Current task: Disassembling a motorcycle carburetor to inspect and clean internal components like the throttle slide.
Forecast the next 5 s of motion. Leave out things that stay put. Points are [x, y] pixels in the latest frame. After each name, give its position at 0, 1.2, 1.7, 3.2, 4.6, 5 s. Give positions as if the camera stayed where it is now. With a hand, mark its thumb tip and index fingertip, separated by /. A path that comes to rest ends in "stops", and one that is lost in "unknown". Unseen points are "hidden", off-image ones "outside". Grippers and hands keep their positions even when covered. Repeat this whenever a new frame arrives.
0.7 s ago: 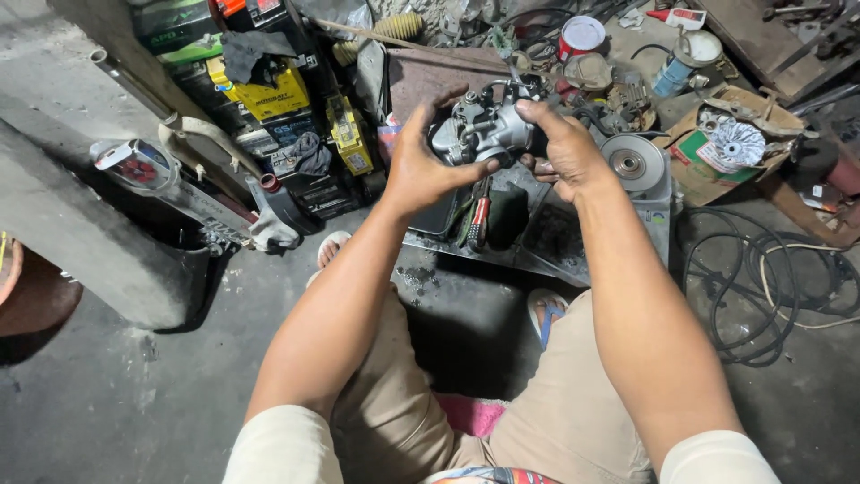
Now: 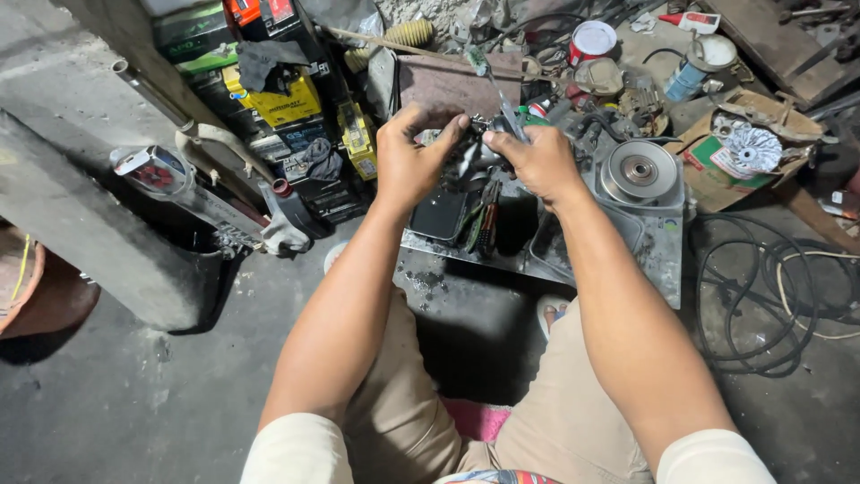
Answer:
silver motorcycle carburetor: [472, 144] [477, 135] [462, 138] [417, 114] [431, 102] [440, 108]
cleaning toothbrush: [501, 100] [523, 81] [498, 91] [510, 102] [514, 111] [522, 115]
left hand: [469, 116]/[461, 114] [459, 127]/[451, 129] [464, 158]/[430, 127] [423, 114]/[383, 124] [438, 146]/[396, 71] [448, 146]/[409, 71]
right hand: [487, 136]/[508, 160] [502, 112]/[507, 130] [482, 135]/[489, 140] [524, 117]/[529, 120] [522, 127]/[535, 122] [523, 127]/[537, 119]

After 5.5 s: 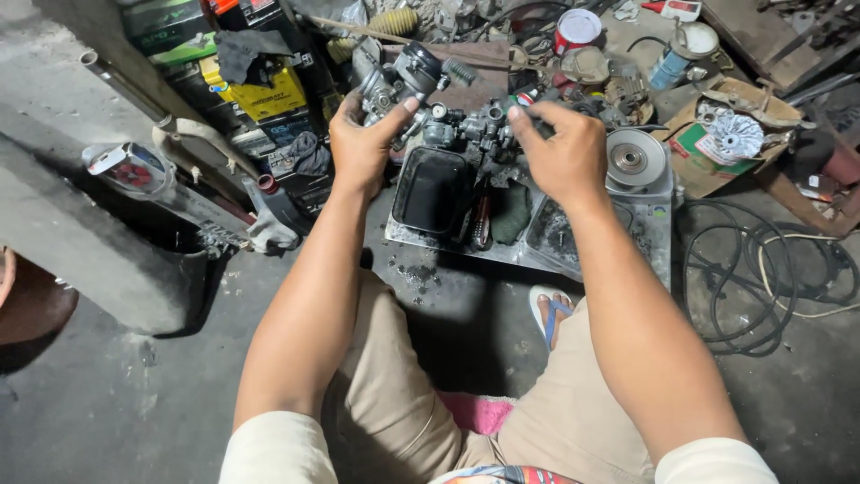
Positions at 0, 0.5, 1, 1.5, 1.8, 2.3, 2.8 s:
silver motorcycle carburetor: [399, 87] [423, 92] [450, 90] [459, 102] [429, 95] [412, 104] [403, 100]
cleaning toothbrush: [492, 95] [494, 84] [494, 89] [525, 91] [533, 76] [468, 194] [495, 161]
left hand: [410, 101]/[373, 86] [436, 99]/[392, 102] [461, 115]/[420, 97] [492, 128]/[452, 112] [457, 111]/[427, 107] [434, 108]/[402, 107] [408, 92]/[390, 91]
right hand: [512, 112]/[522, 111] [474, 122]/[485, 137] [482, 115]/[477, 126] [510, 110]/[496, 113] [537, 97]/[501, 131] [499, 207]/[495, 200] [505, 148]/[504, 151]

